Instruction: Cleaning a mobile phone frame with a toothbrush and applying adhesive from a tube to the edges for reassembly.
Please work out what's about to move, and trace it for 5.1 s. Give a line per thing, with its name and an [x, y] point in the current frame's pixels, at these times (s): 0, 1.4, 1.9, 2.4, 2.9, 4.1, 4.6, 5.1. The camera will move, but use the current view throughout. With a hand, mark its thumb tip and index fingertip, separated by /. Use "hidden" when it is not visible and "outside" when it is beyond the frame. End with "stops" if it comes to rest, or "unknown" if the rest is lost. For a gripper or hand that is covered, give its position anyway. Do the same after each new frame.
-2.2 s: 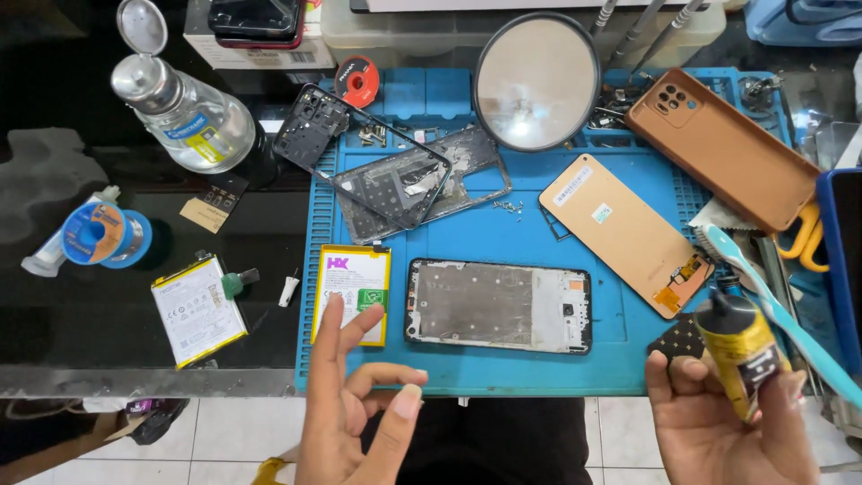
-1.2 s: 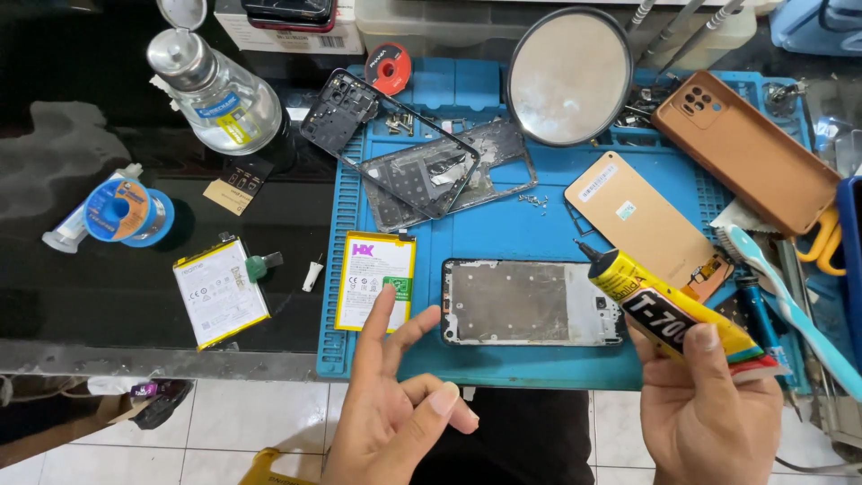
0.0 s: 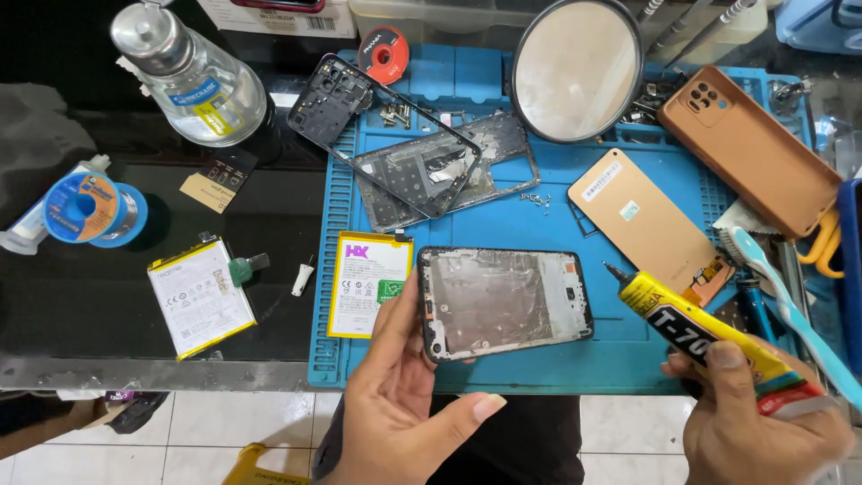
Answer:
yellow T-7000 adhesive tube: [707, 342] [713, 343] [671, 332] [655, 323] [655, 326] [657, 327] [656, 327] [657, 335]
black phone frame with metal plate: [506, 302] [507, 322] [478, 316] stops
left hand: [486, 388]/[415, 270] [526, 390]/[454, 250] [482, 386]/[437, 241] stops
right hand: [729, 323]/[750, 352] [728, 328]/[741, 354] [674, 320]/[690, 328] [656, 315]/[675, 316] [655, 315]/[676, 321] [657, 313]/[681, 324] [655, 314]/[675, 321] [661, 320]/[682, 330]

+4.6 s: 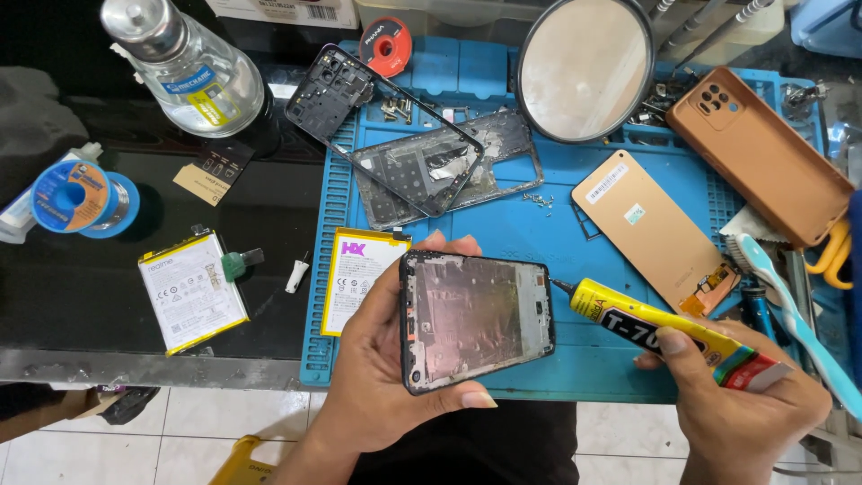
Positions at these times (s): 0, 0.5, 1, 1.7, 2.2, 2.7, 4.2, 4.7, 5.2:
yellow T-7000 adhesive tube: [663, 333] [663, 340] [666, 345] [665, 342] [668, 344] [669, 346] stops
right hand: [662, 319]/[682, 327] [668, 325]/[689, 336] [668, 330]/[692, 344] [670, 326]/[692, 342] [670, 328]/[694, 343] [673, 333]/[697, 346] [672, 332]/[690, 334] stops

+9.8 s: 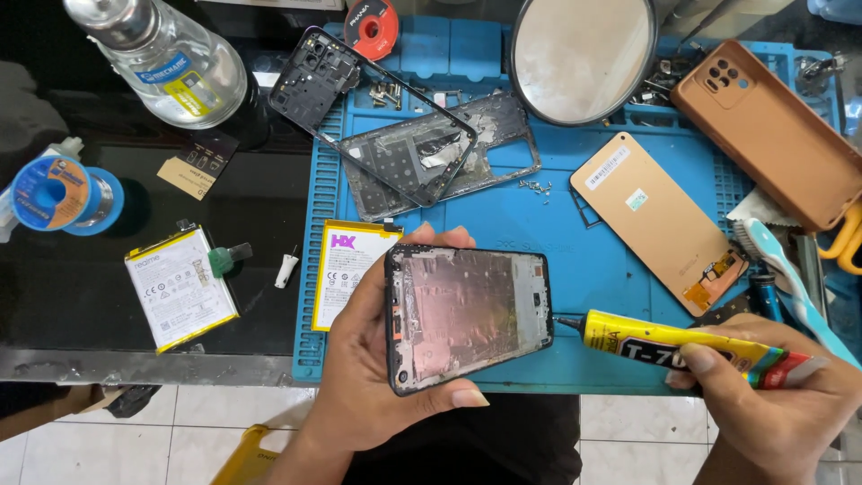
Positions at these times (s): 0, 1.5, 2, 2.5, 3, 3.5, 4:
left hand: [468, 387]/[430, 235] [469, 382]/[428, 233] [471, 382]/[430, 232] [468, 380]/[429, 233] [469, 381]/[428, 232] [467, 378]/[428, 232] [477, 371]/[431, 232]

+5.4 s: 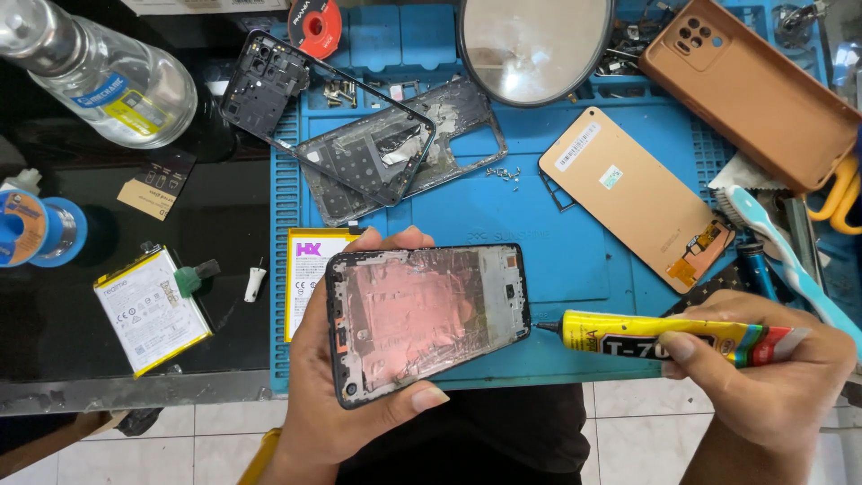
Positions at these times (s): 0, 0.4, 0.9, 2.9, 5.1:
yellow T-7000 adhesive tube: [669, 338] [670, 341] [668, 347] hidden [539, 330]
black phone frame with metal plate: [431, 317] [433, 316] [431, 315] [503, 288] [503, 288]
left hand: [424, 384]/[378, 236] [422, 384]/[376, 236] [423, 381]/[373, 235] [589, 271]/[553, 193] [459, 404]/[506, 383]
right hand: [665, 331]/[683, 326] [663, 333]/[679, 331] [661, 343]/[684, 338] outside [552, 336]/[556, 341]

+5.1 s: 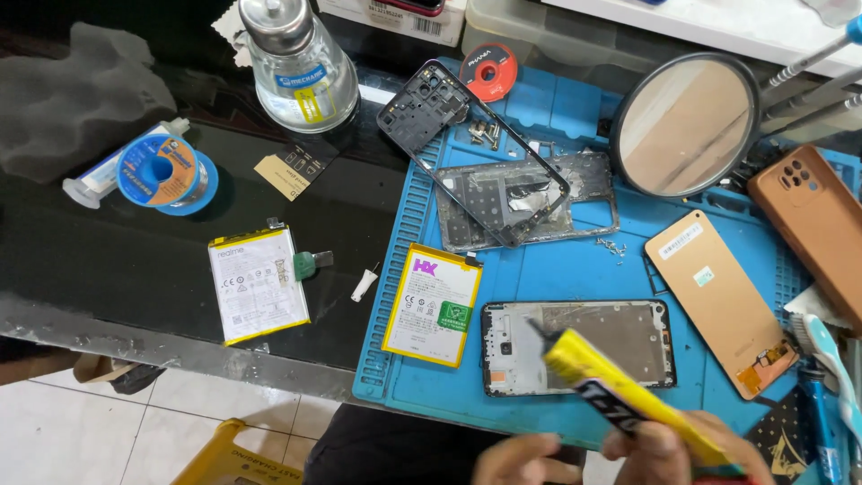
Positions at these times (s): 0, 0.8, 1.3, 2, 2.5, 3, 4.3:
yellow T-7000 adhesive tube: [630, 404] [736, 391] [750, 429] [601, 416] [562, 398] [554, 391] [558, 390]
left hand: [530, 455]/[567, 444] [482, 439]/[435, 322] [481, 401]/[455, 305] outside/[599, 427] [580, 433]/[556, 406] [566, 425]/[546, 398] [569, 422]/[548, 392]
right hand: [651, 414]/[641, 418] [786, 396]/[776, 386] [809, 438]/[824, 439] [605, 443]/[606, 427] [582, 464]/[577, 414] [569, 457]/[566, 401] [561, 440]/[569, 394]

